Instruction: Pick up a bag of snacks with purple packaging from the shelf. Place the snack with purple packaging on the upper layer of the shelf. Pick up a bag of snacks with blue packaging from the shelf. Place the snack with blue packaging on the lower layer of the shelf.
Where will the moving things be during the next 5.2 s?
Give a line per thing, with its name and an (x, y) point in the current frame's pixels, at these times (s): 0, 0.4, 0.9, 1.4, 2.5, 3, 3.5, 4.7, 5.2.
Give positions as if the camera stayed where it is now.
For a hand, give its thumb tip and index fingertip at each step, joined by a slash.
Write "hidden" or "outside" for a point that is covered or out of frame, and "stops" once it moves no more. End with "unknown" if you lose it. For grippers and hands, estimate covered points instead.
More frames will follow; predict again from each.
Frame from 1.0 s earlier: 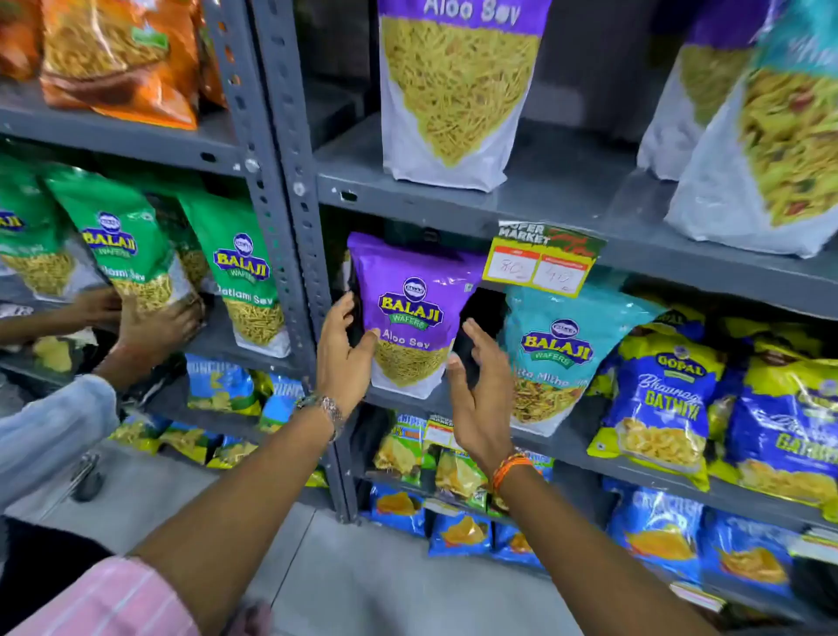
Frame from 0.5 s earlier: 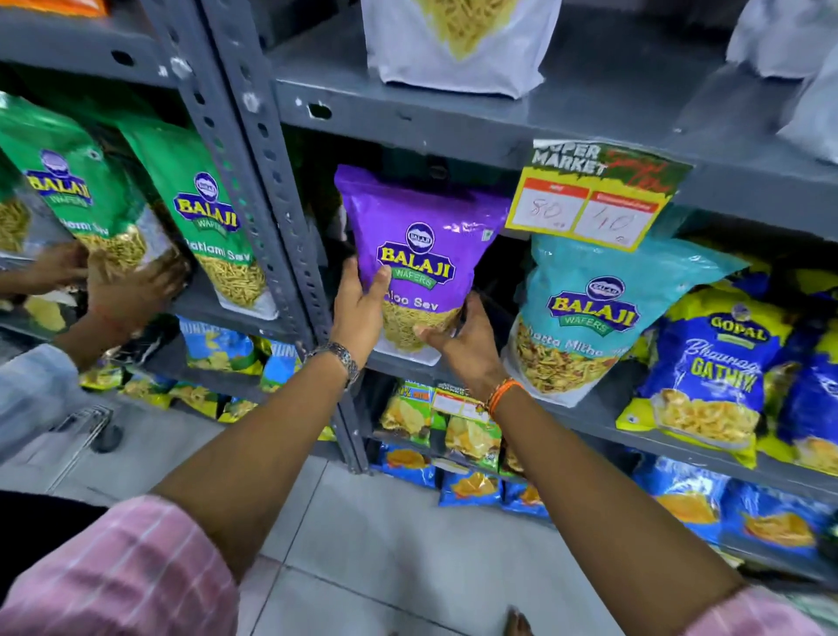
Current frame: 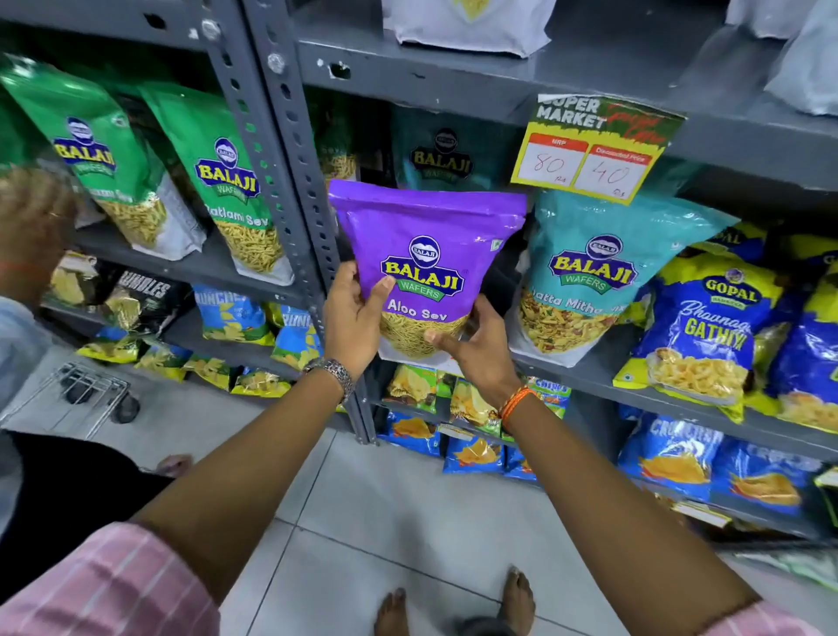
purple Balaji Aloo Sev snack bag: (422, 279) (426, 313) outside outside outside stops
teal-blue Balaji Khatta Mitha Mix snack bag: (809, 68) (809, 68) (809, 68) (809, 68) (809, 68) outside outside (427, 247) (425, 240)
left hand: (393, 274)/(381, 273) (372, 305)/(366, 296) outside outside outside outside outside (407, 313)/(377, 274) (404, 311)/(375, 264)
right hand: (426, 335)/(453, 296) (435, 383)/(469, 334) (752, 181)/(813, 42) outside outside outside outside (429, 299)/(452, 258) (429, 292)/(451, 248)

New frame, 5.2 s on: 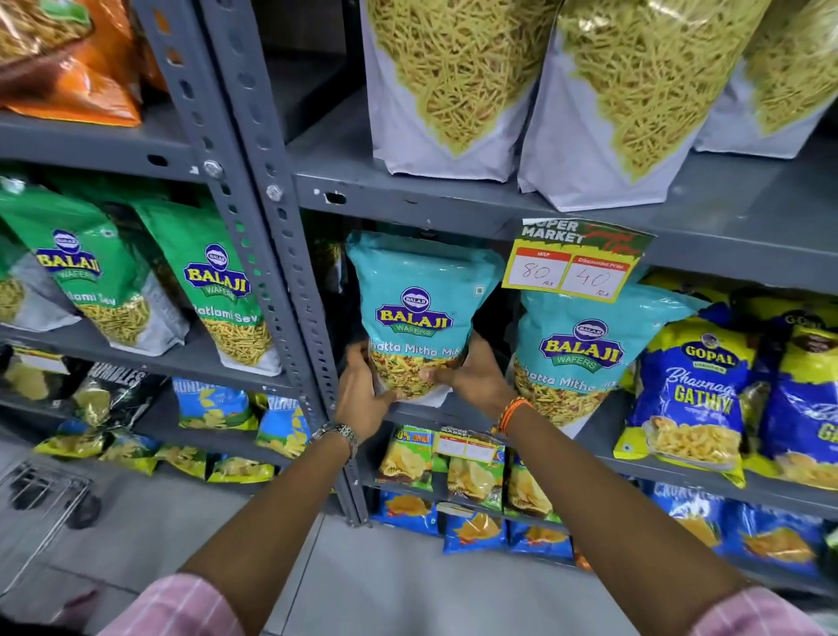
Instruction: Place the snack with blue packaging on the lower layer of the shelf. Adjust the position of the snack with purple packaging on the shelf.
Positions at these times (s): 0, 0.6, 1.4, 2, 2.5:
purple Balaji Aloo Sev snack bag: (638, 72) (638, 72) (606, 34) (776, 30) (785, 34)
left hand: (399, 396)/(366, 349) (461, 401)/(423, 328) (635, 152)/(583, 58) (770, 164)/(764, 67) (784, 163)/(763, 82)
right hand: (423, 377)/(442, 331) (610, 314)/(636, 294) (683, 141)/(709, 80) outside outside

